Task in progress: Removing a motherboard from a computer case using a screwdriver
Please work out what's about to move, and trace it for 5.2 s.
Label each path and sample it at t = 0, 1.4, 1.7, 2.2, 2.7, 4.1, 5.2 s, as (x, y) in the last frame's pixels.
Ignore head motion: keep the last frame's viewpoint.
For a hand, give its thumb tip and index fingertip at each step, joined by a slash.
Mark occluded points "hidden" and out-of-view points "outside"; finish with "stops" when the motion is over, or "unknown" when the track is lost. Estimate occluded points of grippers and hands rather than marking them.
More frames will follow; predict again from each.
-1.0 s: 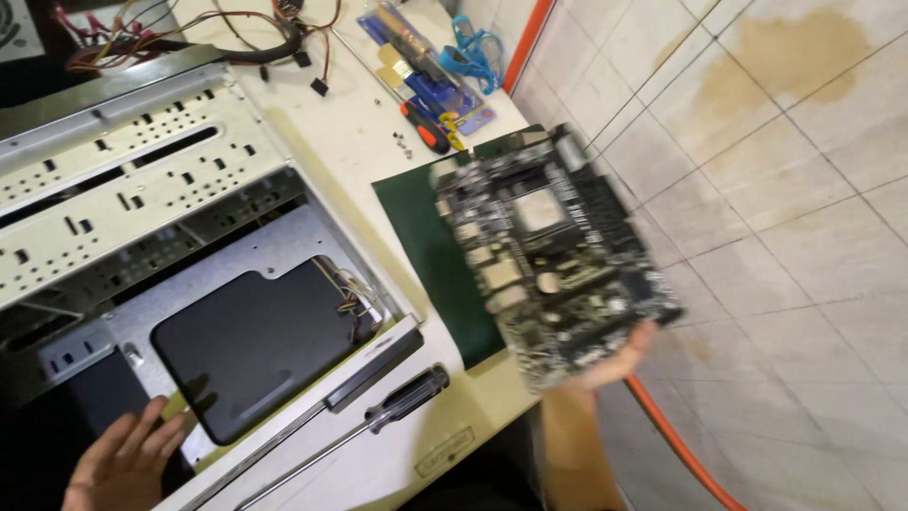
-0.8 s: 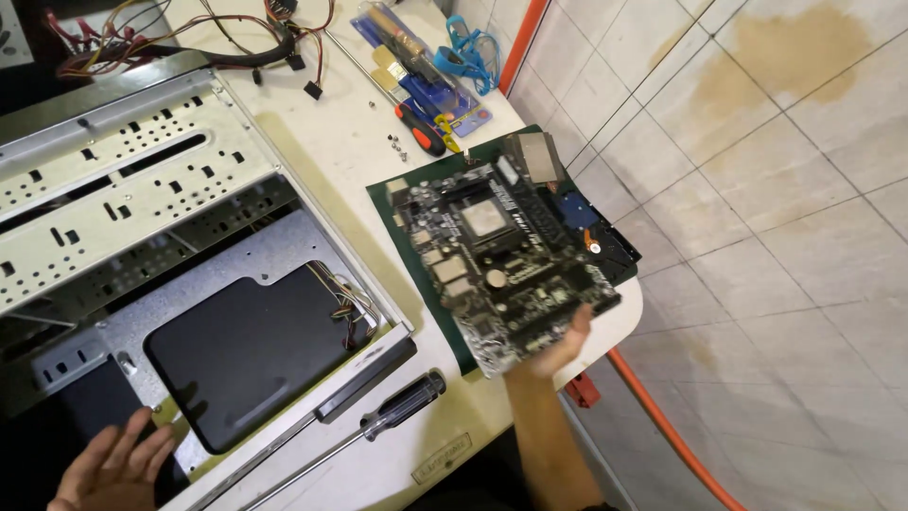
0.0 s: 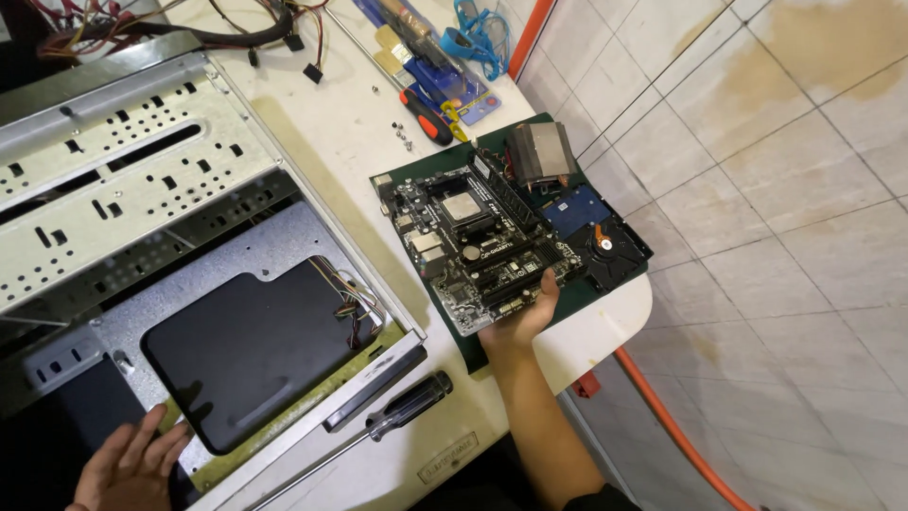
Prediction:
left hand: (80, 492)/(124, 422) (92, 489)/(151, 414) (111, 494)/(170, 413) (131, 489)/(185, 417) (121, 498)/(176, 420) (445, 326)/(420, 297) (452, 279)/(413, 250)
right hand: (546, 267)/(516, 240) (579, 283)/(592, 256) (580, 285)/(591, 254) (591, 279)/(576, 273) (589, 289)/(577, 281) (584, 281)/(577, 254) (530, 192)/(525, 179)

